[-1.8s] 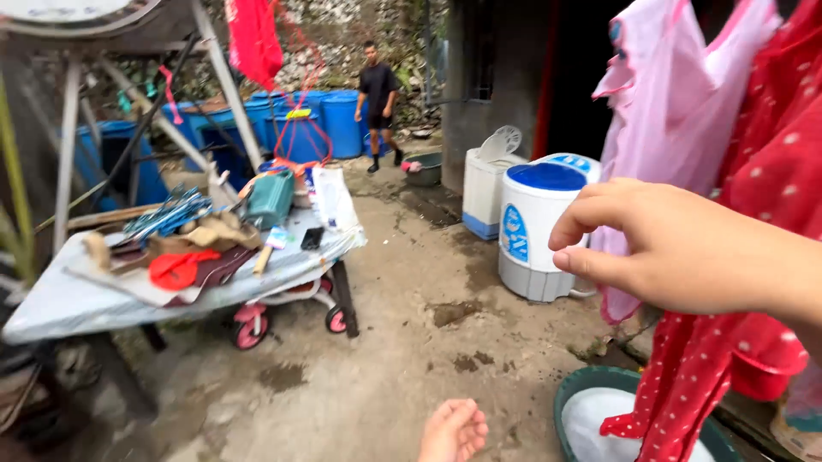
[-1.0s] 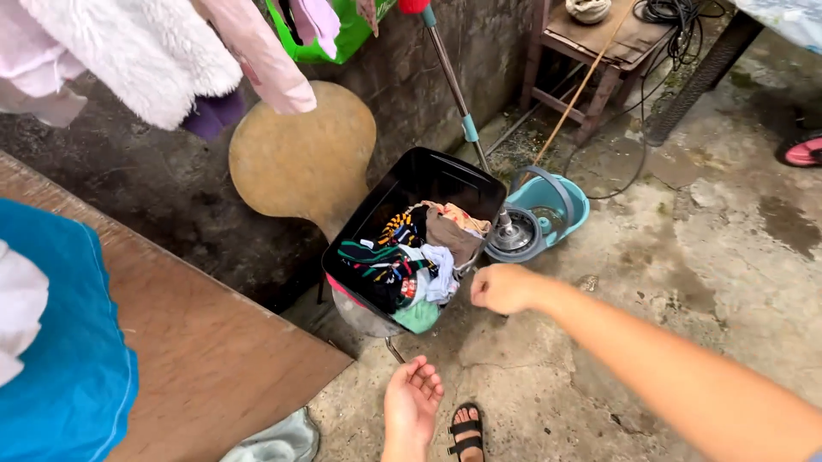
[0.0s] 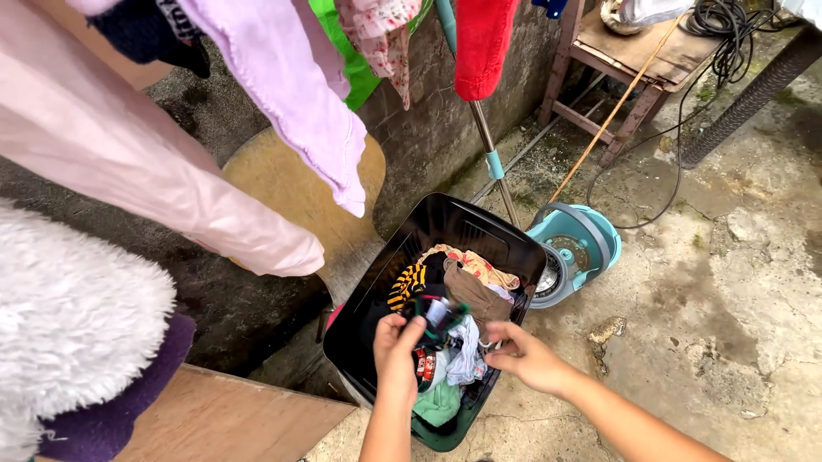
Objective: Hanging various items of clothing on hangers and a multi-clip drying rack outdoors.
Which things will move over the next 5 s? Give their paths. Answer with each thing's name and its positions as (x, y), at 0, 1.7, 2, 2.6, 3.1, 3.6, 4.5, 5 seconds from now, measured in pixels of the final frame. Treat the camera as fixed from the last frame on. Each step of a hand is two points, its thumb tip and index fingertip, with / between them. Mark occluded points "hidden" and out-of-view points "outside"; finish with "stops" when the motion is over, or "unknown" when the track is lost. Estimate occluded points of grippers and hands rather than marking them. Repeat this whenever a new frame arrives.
black and yellow striped vest: (407, 286) (407, 286) (421, 268) (427, 263) (578, 199) outside hidden hidden
yellow garment with white trim: hidden hidden (428, 324) (423, 295) (417, 258) (434, 257) (459, 262) outside
dark multicolor-striped garment: (434, 321) (417, 328) (409, 373) (463, 355) hidden hidden hidden hidden
light gray garment: hidden (450, 310) (442, 357) (450, 321) (415, 290) (414, 280) (463, 337) hidden
left hand: (420, 326)/(410, 321) (415, 353)/(404, 335) (422, 378)/(415, 365) (434, 326)/(419, 313) (399, 261)/(405, 248) (406, 206)/(429, 179) (406, 225)/(455, 230) unknown
right hand: (492, 358)/(484, 332) (456, 288)/(451, 281) (422, 296)/(440, 274) (463, 252)/(462, 254) (617, 162)/(607, 171) outside unknown

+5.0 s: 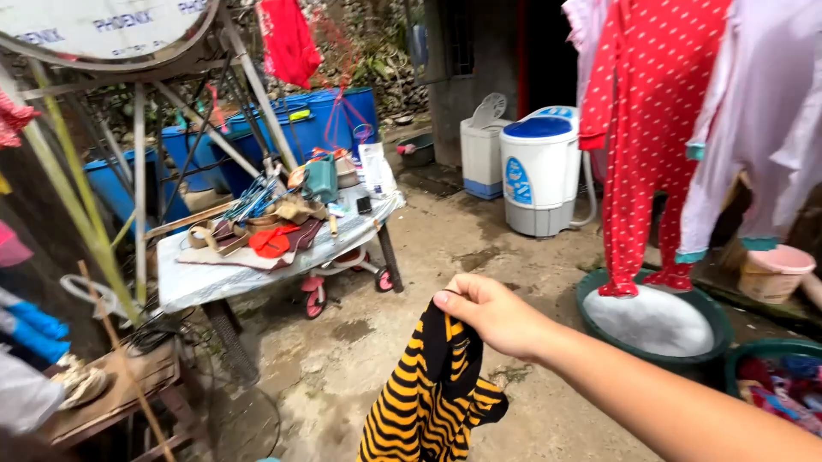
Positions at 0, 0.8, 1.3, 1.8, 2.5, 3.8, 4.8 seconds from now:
black and yellow striped vest: (428, 391) outside outside outside hidden outside outside
right hand: (436, 299)/(442, 315) outside outside outside outside outside outside

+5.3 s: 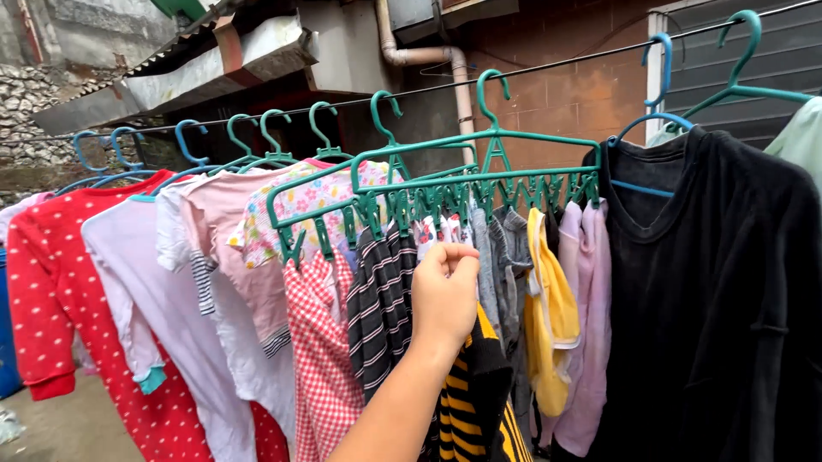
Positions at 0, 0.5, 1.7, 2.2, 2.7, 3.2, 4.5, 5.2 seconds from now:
black and yellow striped vest: (478, 398) outside outside outside outside outside outside outside
left hand: (474, 256)/(476, 254) (27, 385)/(4, 339) outside outside outside outside outside outside

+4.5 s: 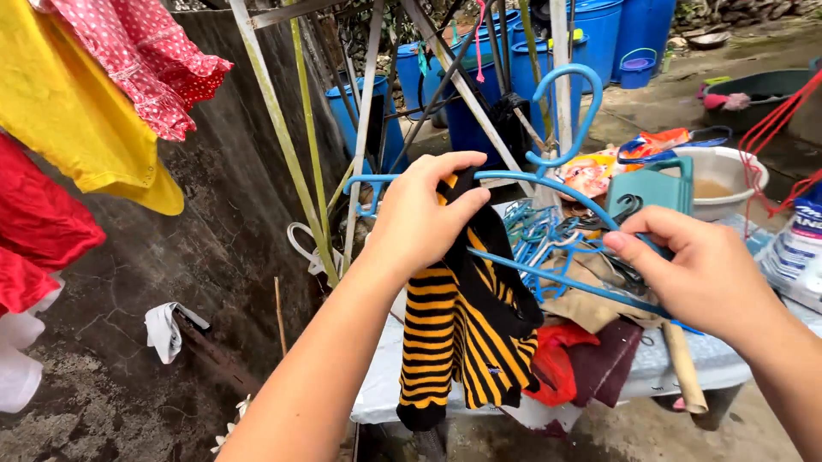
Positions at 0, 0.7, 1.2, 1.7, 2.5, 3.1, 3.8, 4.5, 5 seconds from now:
black and yellow striped vest: (462, 314) (788, 441) hidden hidden hidden hidden hidden hidden hidden
blue plastic hanger: (533, 193) (781, 265) hidden hidden hidden hidden hidden hidden hidden
left hand: (478, 201)/(483, 158) (712, 256)/(701, 231) unknown
right hand: (615, 243)/(632, 237) outside unknown

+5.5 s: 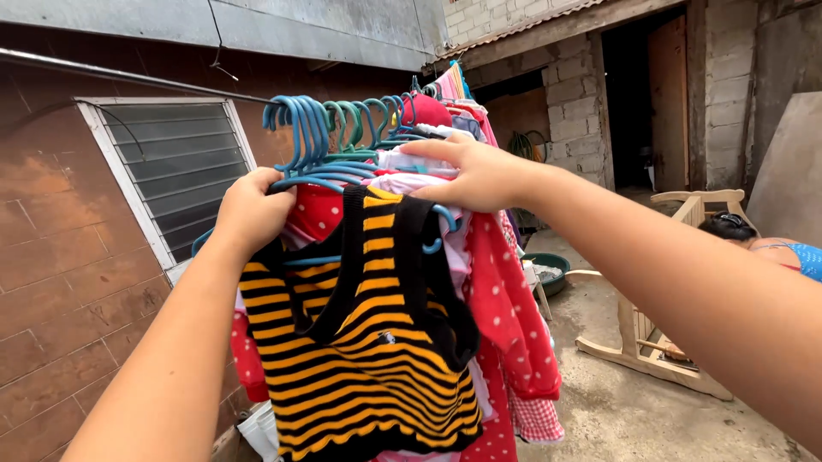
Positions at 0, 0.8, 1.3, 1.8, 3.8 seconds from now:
red polka-dot onesie on hanger: (503, 314) (607, 423) hidden hidden hidden
right hand: (421, 191)/(402, 142) outside unknown

